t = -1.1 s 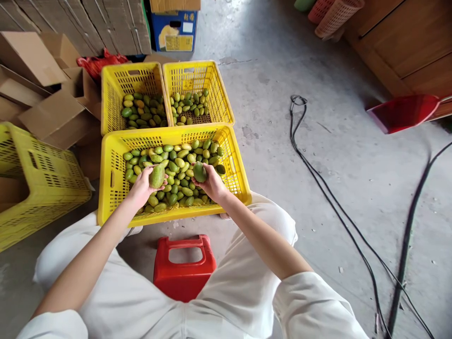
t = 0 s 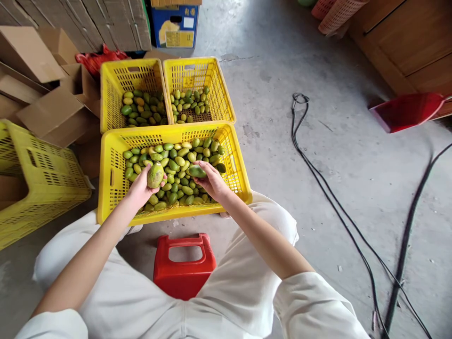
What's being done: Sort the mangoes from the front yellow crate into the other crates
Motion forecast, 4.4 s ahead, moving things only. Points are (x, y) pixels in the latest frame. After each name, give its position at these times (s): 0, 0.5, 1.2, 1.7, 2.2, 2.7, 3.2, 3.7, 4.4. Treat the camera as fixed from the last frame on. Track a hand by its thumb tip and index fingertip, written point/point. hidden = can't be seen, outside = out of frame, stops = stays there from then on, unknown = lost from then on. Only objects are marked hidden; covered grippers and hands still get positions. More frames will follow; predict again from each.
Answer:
left hand: (152, 160)/(158, 169) (162, 166)/(157, 170) (164, 163)/(160, 169) (154, 161)/(163, 162) (170, 170)/(161, 170) (165, 167)/(162, 168) (157, 157)/(163, 167) (163, 167)/(158, 165) (163, 164)/(156, 167)
right hand: (193, 160)/(196, 164) (200, 160)/(198, 162) (189, 163)/(195, 167) (189, 162)/(191, 170) (192, 155)/(192, 168) (184, 165)/(194, 172) (191, 162)/(194, 166) (198, 151)/(200, 162) (192, 163)/(195, 161)

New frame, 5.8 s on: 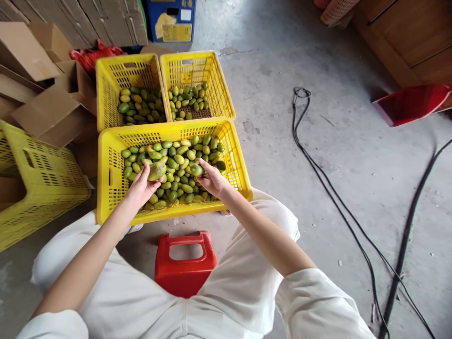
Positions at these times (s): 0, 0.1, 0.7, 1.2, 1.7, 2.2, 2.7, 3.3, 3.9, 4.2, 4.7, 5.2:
left hand: (151, 152)/(156, 164) (147, 153)/(156, 162) (144, 159)/(152, 165) (147, 158)/(157, 163) (156, 162)/(153, 163) (153, 156)/(153, 165) (152, 162)/(160, 168) (162, 162)/(164, 168) (159, 160)/(155, 164) (146, 154)/(152, 163) (156, 163)/(152, 166) (150, 163)/(159, 165)
right hand: (190, 157)/(197, 164) (192, 153)/(197, 162) (192, 162)/(194, 161) (196, 153)/(197, 163) (193, 163)/(197, 161) (193, 165)/(198, 157) (186, 168)/(197, 166) (193, 156)/(195, 162) (187, 165)/(194, 161) (193, 160)/(197, 162) (189, 167)/(201, 161) (195, 160)/(194, 163)

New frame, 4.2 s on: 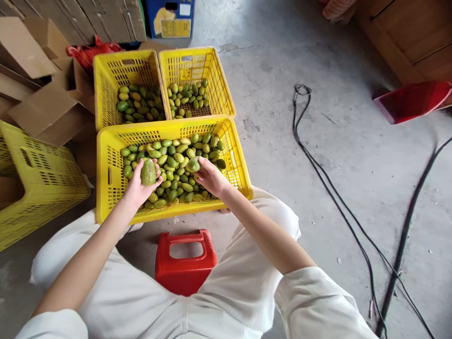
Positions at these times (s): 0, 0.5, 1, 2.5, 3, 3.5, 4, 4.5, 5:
yellow-green mango: (148, 172) (150, 176) (154, 175) (155, 171) (153, 172) (157, 173) (157, 169) (159, 176) (152, 175)
left hand: (146, 152)/(152, 162) (155, 161)/(151, 164) (149, 161)/(159, 163) (154, 158)/(153, 160) (156, 158)/(154, 165) (155, 153)/(160, 165) (152, 151)/(163, 164) (157, 159)/(156, 165) (162, 167)/(153, 167)
right hand: (193, 158)/(197, 160) (189, 166)/(201, 160) (195, 158)/(195, 162) (200, 162)/(201, 157) (193, 153)/(193, 163) (189, 153)/(195, 165) (196, 147)/(195, 163) (197, 149)/(198, 158) (192, 159)/(201, 162)

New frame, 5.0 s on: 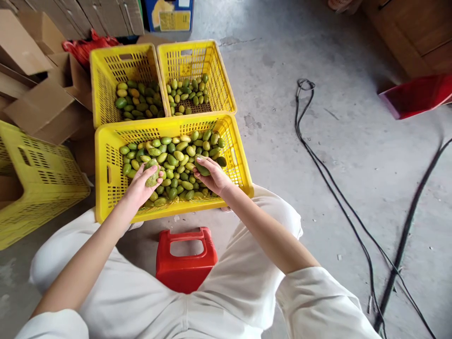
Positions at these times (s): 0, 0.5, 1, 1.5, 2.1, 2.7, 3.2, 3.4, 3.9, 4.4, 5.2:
left hand: (161, 165)/(153, 166) (151, 154)/(159, 164) (159, 156)/(163, 164) (154, 155)/(162, 161) (154, 157)/(153, 157) (160, 160)/(155, 162) (157, 165)/(157, 164) (164, 167)/(158, 166) (148, 153)/(160, 159) (157, 158)/(161, 159) (153, 155)/(159, 163)
right hand: (192, 157)/(201, 160) (192, 153)/(196, 159) (197, 151)/(200, 161) (195, 155)/(198, 159) (196, 157)/(197, 158) (197, 144)/(202, 156) (195, 150)/(196, 157) (190, 156)/(199, 161) (200, 151)/(194, 155) (195, 147)/(198, 161) (200, 141)/(197, 162)

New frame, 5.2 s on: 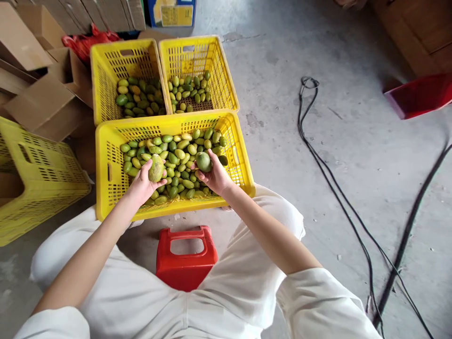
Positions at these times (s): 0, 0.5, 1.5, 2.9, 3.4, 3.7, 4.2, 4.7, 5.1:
dark green mango: (203, 161) (202, 164) (201, 165) (200, 170) (197, 164) (201, 162) (206, 163) (201, 161) (198, 161)
left hand: (153, 153)/(159, 161) (153, 153)/(153, 161) (160, 158)/(158, 163) (156, 160)/(163, 159) (166, 163)/(156, 164) (159, 158)/(164, 159) (152, 154)/(154, 159) (151, 153)/(160, 164) (158, 166)/(160, 162)
right hand: (202, 139)/(198, 160) (197, 147)/(197, 155) (193, 145)/(198, 159) (194, 154)/(195, 161) (189, 156)/(196, 158) (196, 146)/(198, 155) (203, 142)/(204, 155) (199, 149)/(194, 153) (194, 153)/(199, 155)

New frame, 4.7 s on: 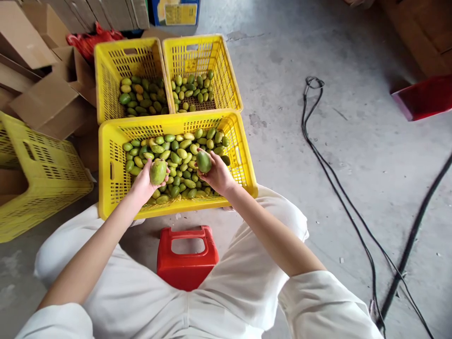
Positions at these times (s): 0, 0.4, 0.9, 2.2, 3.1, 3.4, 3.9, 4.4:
yellow-green mango: (158, 172) (163, 171) (155, 167) (155, 167) (159, 168) (160, 163) (164, 170) (153, 166)
left hand: (154, 152)/(162, 163) (161, 165)/(162, 161) (150, 149)/(159, 154) (152, 149)/(159, 158) (162, 161)/(158, 159) (159, 152)/(161, 159) (161, 159)/(160, 158) (157, 154)/(156, 159)
right hand: (202, 149)/(196, 152) (197, 153)/(202, 155) (200, 148)/(203, 154) (196, 148)/(196, 160) (194, 157)/(196, 155) (196, 159)/(196, 158) (203, 142)/(195, 156) (197, 158)/(203, 153)

